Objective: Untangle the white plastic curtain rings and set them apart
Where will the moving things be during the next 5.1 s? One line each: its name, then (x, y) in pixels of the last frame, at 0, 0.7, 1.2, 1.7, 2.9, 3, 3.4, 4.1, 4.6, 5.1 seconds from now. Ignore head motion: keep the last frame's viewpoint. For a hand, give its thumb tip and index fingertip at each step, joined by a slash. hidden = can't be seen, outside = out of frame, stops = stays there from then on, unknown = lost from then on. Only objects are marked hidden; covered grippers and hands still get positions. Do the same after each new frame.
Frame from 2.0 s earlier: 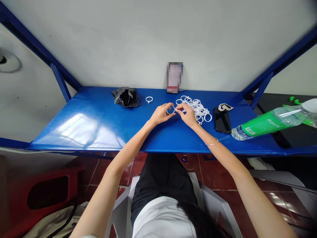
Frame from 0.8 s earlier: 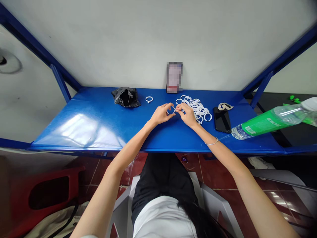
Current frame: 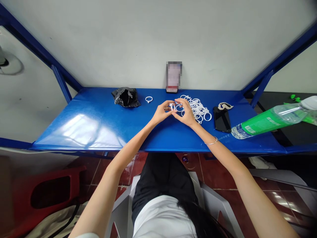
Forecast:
white plastic curtain ring: (173, 107) (174, 110) (176, 114) (172, 106) (173, 110) (174, 109) (174, 108) (178, 107) stops
left hand: (178, 111)/(175, 103) (173, 109)/(175, 109) (178, 114)/(176, 113) (172, 103)/(170, 106) (174, 106)/(177, 108) (174, 105)/(177, 107) (174, 104)/(178, 105) (173, 109)/(175, 107) (172, 108)/(172, 107) (170, 108)/(171, 109)
right hand: (173, 112)/(174, 102) (172, 113)/(170, 105) (176, 107)/(173, 108) (175, 107)/(173, 104) (170, 114)/(169, 103) (170, 113)/(169, 102) (172, 112)/(170, 99) (174, 110)/(173, 100) (174, 110)/(173, 102) (172, 111)/(172, 104)

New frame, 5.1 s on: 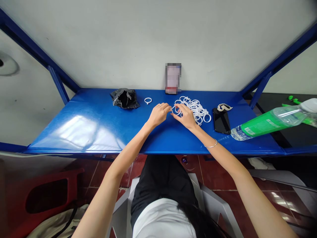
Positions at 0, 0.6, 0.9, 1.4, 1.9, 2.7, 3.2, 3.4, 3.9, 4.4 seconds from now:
left hand: (170, 109)/(171, 110) (170, 109)/(171, 112) (170, 109)/(170, 112) (169, 109)/(170, 112) (174, 107)/(175, 102) (177, 111)/(176, 103) (177, 113)/(174, 105) (177, 113)/(173, 106) (177, 114)/(172, 109) (178, 114)/(172, 111)
right hand: (172, 113)/(172, 106) (172, 113)/(172, 106) (172, 113)/(172, 106) (172, 113)/(172, 107) (175, 109)/(176, 100) (175, 111)/(171, 107) (174, 110)/(171, 109) (174, 111)/(171, 109) (175, 111)/(171, 111) (175, 111)/(172, 112)

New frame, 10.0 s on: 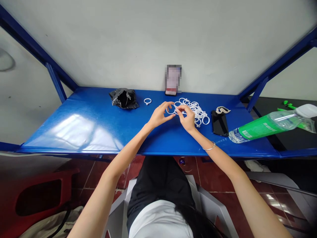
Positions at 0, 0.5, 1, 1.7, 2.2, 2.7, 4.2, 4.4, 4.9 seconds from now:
left hand: (175, 114)/(174, 104) (174, 114)/(176, 106) (176, 117)/(176, 108) (177, 116)/(177, 111) (176, 115)/(175, 108) (176, 116)/(175, 109) (175, 115)/(175, 108) (175, 115)/(176, 107) (172, 112)/(174, 103)

